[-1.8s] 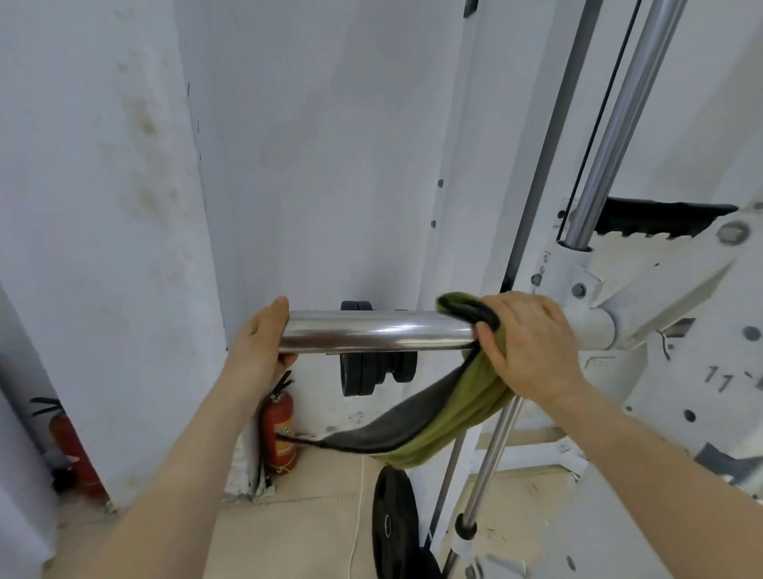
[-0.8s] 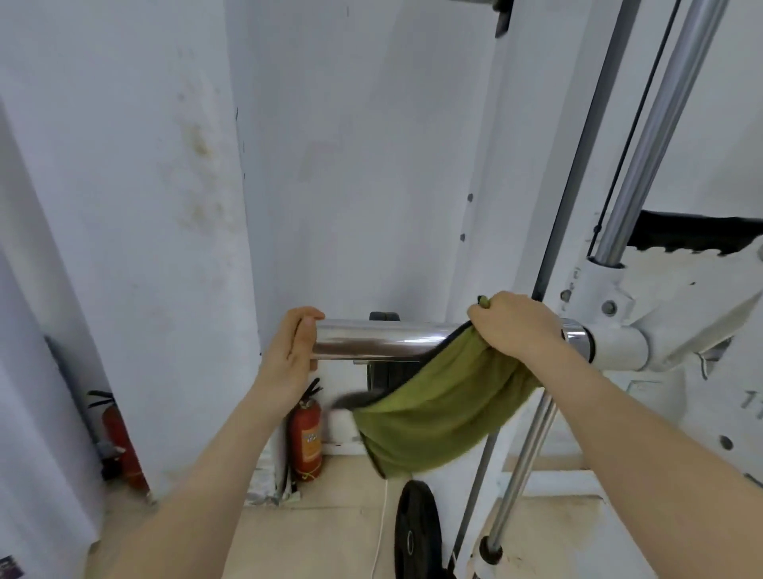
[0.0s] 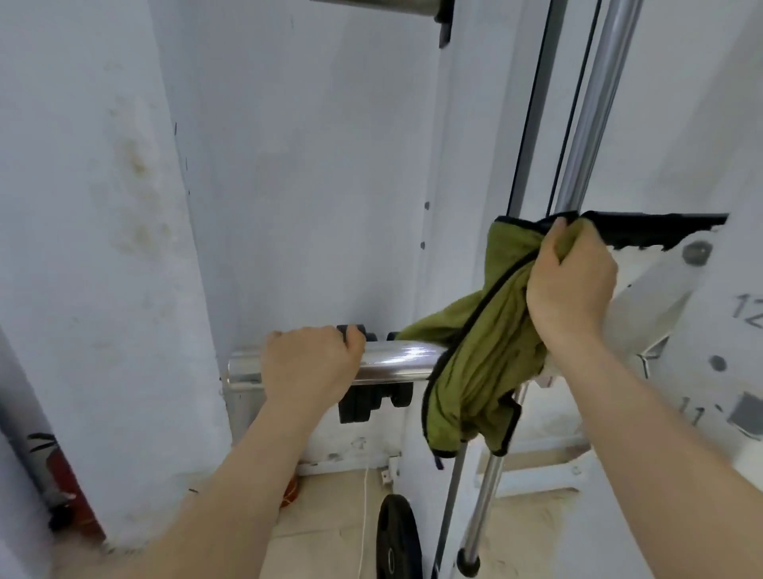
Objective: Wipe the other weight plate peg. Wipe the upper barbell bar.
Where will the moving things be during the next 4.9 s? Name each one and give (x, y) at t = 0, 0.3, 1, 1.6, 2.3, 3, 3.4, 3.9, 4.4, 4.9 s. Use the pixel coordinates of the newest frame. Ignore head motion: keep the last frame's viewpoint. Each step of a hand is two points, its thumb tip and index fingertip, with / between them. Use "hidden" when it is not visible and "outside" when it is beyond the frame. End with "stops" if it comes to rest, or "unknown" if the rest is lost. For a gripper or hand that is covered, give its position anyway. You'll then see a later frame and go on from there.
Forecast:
green and gray towel: (489, 340) (509, 403) (475, 415) (426, 431) (396, 439) (433, 445) (454, 549) outside outside outside
left hand: (340, 325)/(326, 345) (341, 345)/(339, 360) (343, 370)/(344, 349) (250, 338)/(262, 370) (256, 355)/(260, 353) (292, 464)/(296, 377) (462, 469)/(446, 401) (490, 418)/(514, 457) outside outside
right hand: (569, 217)/(548, 248) (477, 307)/(490, 332) (478, 310)/(492, 330) (413, 313)/(436, 354) (339, 346)/(349, 352) (370, 405)/(364, 364) (555, 422)/(486, 412) outside outside outside

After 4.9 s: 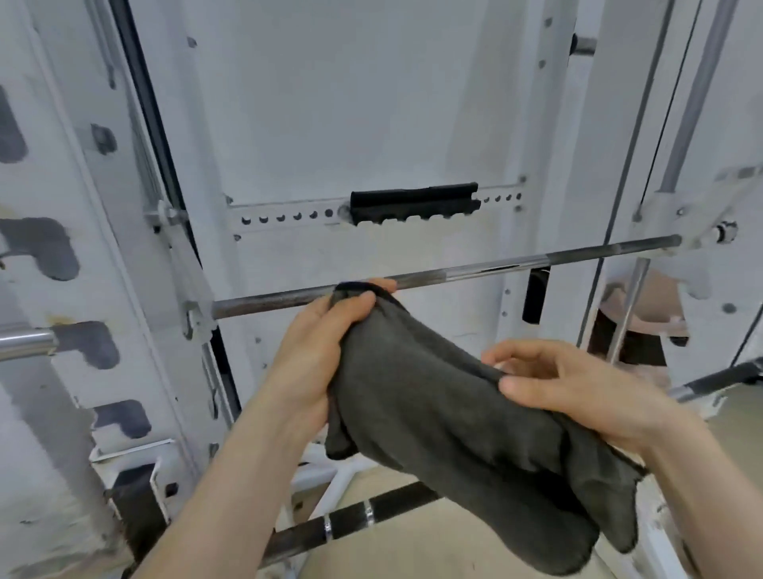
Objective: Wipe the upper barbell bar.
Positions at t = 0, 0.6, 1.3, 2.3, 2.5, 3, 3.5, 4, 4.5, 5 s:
green and gray towel: (465, 424) (388, 295) (413, 315) (398, 313) (398, 289) (424, 312) (407, 309) (386, 314) (341, 336) (395, 320)
left hand: (376, 293)/(400, 293) (291, 234)/(299, 240) (387, 286)/(395, 271) (292, 283)/(296, 278) (294, 247)/(287, 230) (446, 285)/(422, 282) (439, 261)/(425, 273) (421, 313)/(421, 271) (337, 276)/(333, 285) (435, 258)/(433, 277)
right hand: (485, 394)/(476, 382) (449, 229)/(431, 232) (407, 263)/(408, 273) (443, 220)/(436, 233) (451, 207)/(451, 220) (468, 268)/(462, 244) (457, 274)/(451, 266) (459, 282)/(461, 277) (453, 278)/(458, 278) (454, 279)/(459, 276)

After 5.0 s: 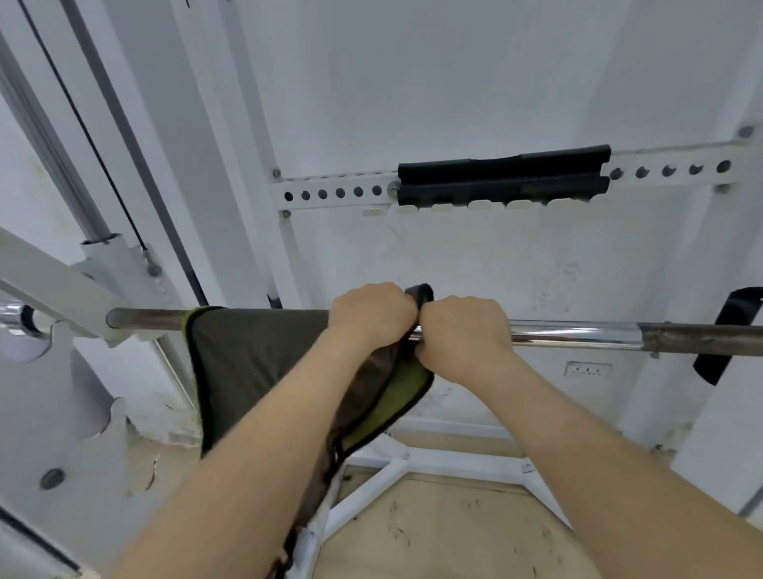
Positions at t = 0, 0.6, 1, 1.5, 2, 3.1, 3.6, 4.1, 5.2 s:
green and gray towel: (292, 382) (327, 387) (304, 396) (229, 364) (202, 388) (222, 368) (182, 365) (202, 386) (306, 390)
left hand: (409, 290)/(396, 319) (410, 349)/(398, 340) (410, 343)/(396, 336) (340, 337)/(315, 316) (224, 302)/(214, 322) (317, 295)/(302, 327) (311, 296)/(299, 333) (136, 345)/(135, 302) (263, 334)/(278, 312)
right hand: (425, 332)/(433, 330) (435, 326)/(434, 330) (431, 326)/(447, 336) (433, 329)/(437, 332) (427, 347)/(435, 337) (331, 323)/(340, 331) (324, 327)/(338, 321) (153, 325)/(165, 303) (351, 332)/(367, 320)

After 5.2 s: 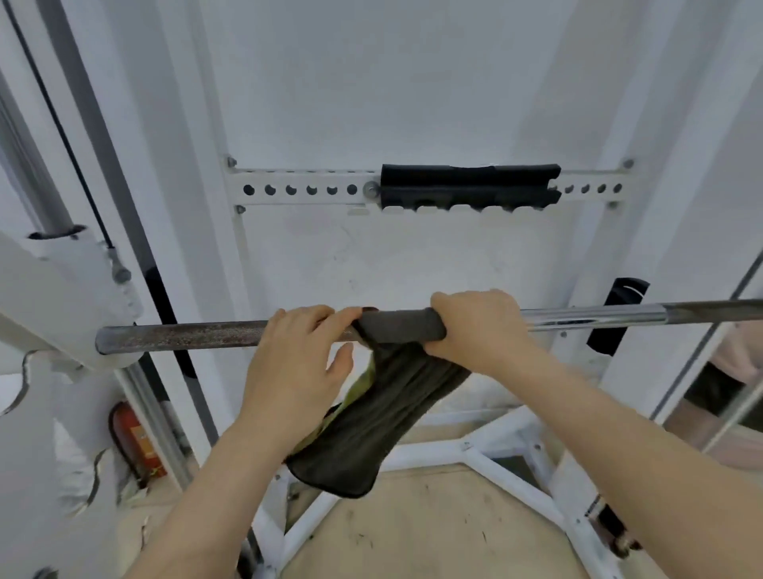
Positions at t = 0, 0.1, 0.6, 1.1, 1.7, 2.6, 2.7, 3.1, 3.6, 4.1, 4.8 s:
green and gray towel: (381, 400) (406, 427) (444, 375) (746, 364) (737, 385) (709, 385) outside outside outside outside outside
left hand: (344, 343)/(353, 318) (349, 355)/(351, 321) (440, 338)/(443, 315) (702, 304)/(687, 296) (688, 280)/(648, 319) (654, 290)/(625, 297) (649, 290)/(625, 292) outside/(755, 308) outside outside outside
right hand: (424, 333)/(442, 319) (456, 329)/(470, 321) (438, 331)/(457, 323) (694, 317)/(712, 313) (689, 317)/(704, 317) (745, 327)/outside outside outside outside outside outside

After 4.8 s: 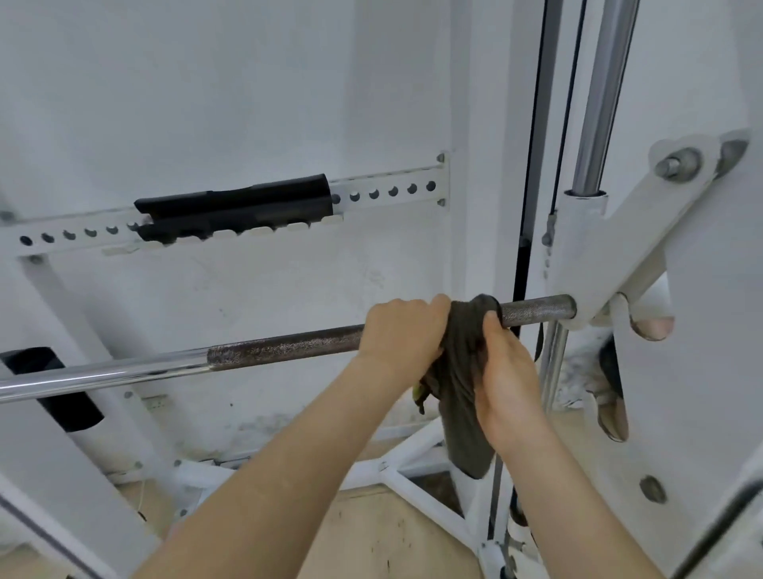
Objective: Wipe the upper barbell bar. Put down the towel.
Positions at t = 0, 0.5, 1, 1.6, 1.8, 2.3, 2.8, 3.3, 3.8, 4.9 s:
green and gray towel: (461, 370) (391, 367) (518, 367) (232, 396) (100, 444) outside outside outside hidden hidden
left hand: (429, 325)/(428, 310) (366, 342)/(360, 328) (484, 313)/(493, 305) (167, 375)/(173, 370) (20, 394)/(32, 390) outside outside unknown
right hand: (488, 312)/(465, 308) (462, 321)/(449, 319) (537, 318)/(529, 309) (276, 343)/(285, 341) (117, 378)/(123, 384) outside outside outside unknown

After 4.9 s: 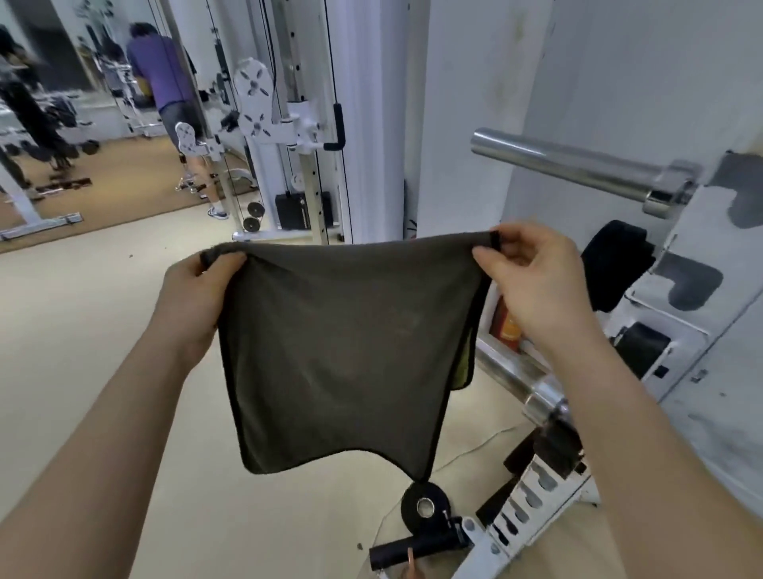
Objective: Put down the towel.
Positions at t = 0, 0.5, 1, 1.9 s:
green and gray towel: (346, 346) (358, 150) (372, 211) (379, 290)
left hand: (242, 252)/(250, 253) (278, 77)/(277, 77) (341, 187)/(341, 187) (346, 288)/(356, 282)
right hand: (475, 245)/(477, 233) (455, 58)/(452, 48) (425, 204)/(421, 200) (406, 301)/(406, 307)

